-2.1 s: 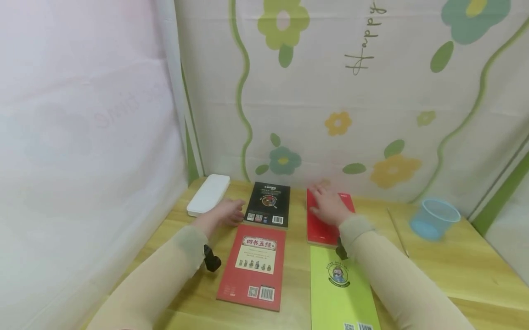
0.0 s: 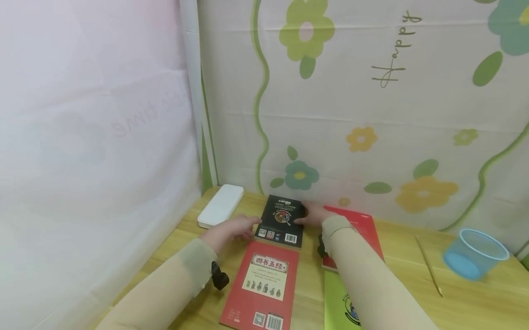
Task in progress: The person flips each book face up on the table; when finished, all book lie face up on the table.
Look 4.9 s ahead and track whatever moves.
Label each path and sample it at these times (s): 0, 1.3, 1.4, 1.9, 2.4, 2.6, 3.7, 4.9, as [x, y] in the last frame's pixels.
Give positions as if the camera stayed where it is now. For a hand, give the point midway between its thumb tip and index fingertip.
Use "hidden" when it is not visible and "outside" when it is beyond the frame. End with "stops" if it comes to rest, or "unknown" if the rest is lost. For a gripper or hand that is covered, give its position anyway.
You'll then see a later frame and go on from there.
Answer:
black book with illustrated cover: [281, 220] [281, 220] [281, 221] [281, 219] [280, 218] [281, 218] [285, 214] [296, 212]
left hand: [256, 227] [258, 224] [259, 224] [258, 233] [259, 232] [259, 231] [261, 228] [268, 225]
right hand: [297, 212] [297, 213] [297, 213] [297, 213] [297, 212] [297, 209] [311, 195] [329, 191]

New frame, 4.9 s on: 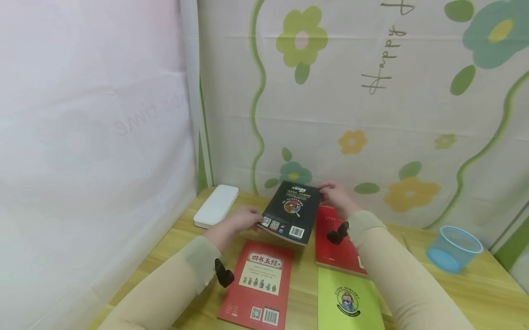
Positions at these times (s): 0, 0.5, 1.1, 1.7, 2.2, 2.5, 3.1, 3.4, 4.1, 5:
black book with illustrated cover: [291, 210] [294, 209] [297, 203] [297, 201] [297, 198] [297, 197] [300, 194] [298, 194] [302, 201] [304, 226]
left hand: [264, 222] [265, 218] [267, 216] [268, 215] [268, 214] [268, 213] [269, 211] [268, 209] [269, 214] [271, 215]
right hand: [321, 191] [325, 190] [327, 184] [330, 181] [328, 181] [329, 180] [332, 178] [334, 177] [332, 181] [323, 195]

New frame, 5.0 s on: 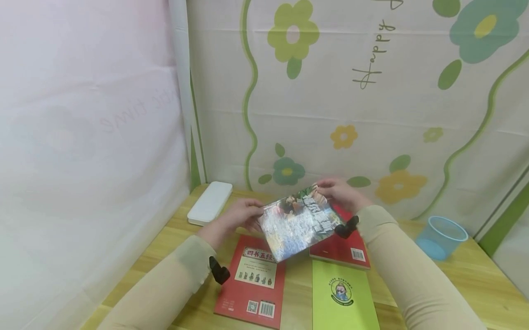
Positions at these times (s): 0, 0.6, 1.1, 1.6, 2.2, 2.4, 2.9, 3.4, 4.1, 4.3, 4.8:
black book with illustrated cover: [298, 221] [293, 214] [283, 203] [283, 204] [282, 210] [281, 210] [284, 213] [281, 212] [279, 211] [277, 211] [275, 212]
left hand: [265, 211] [259, 209] [251, 204] [251, 206] [254, 211] [254, 211] [258, 220] [256, 220] stops
right hand: [316, 190] [314, 195] [319, 197] [319, 199] [315, 197] [313, 196] [312, 193] [307, 194] [303, 193] [302, 192] [298, 197]

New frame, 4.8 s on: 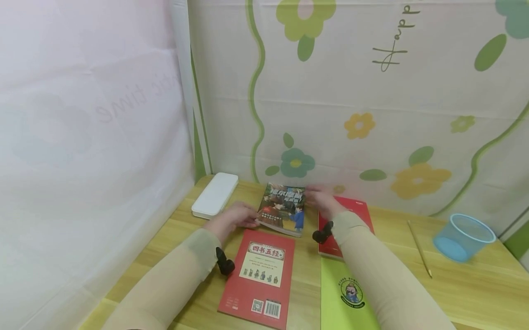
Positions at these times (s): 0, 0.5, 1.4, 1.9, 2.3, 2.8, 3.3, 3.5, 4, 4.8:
left hand: [259, 217] [257, 220] [266, 212] [315, 235] [322, 243] [324, 241] [324, 239] [325, 237] [325, 240] [327, 248]
right hand: [307, 191] [301, 195] [343, 183] [368, 202] [356, 211] [358, 213] stops

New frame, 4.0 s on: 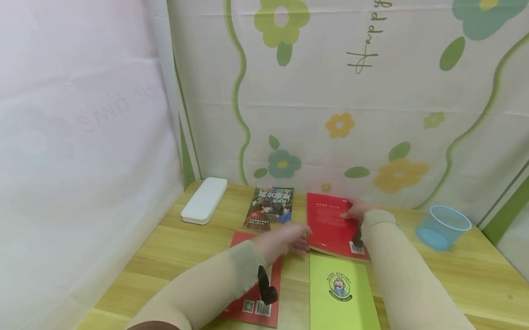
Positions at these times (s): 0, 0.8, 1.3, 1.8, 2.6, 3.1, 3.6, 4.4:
bright red book with white title label: [335, 224] [335, 224] [333, 223] [333, 220] [335, 215] [337, 213] [337, 211] [340, 210]
left hand: [311, 236] [314, 244] [310, 241] [307, 237] [302, 233] [300, 232] [300, 233] [305, 238]
right hand: [344, 209] [345, 206] [346, 199] [353, 193] [363, 184] [366, 180] [364, 174] [360, 169]

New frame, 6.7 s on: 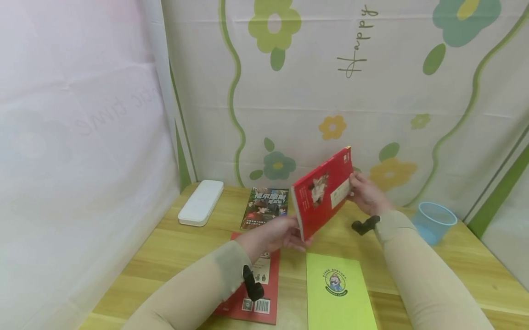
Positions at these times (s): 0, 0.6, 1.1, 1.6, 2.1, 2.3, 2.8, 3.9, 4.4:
bright red book with white title label: [325, 192] [323, 201] [326, 206] [326, 210] [325, 213] [323, 212] [322, 207] [325, 217] [324, 216]
left hand: [310, 225] [297, 204] [298, 208] [298, 214] [298, 216] [295, 216] [292, 214] [302, 225] [302, 226]
right hand: [348, 176] [346, 179] [348, 181] [345, 183] [344, 183] [345, 184] [353, 185] [352, 189] [347, 189]

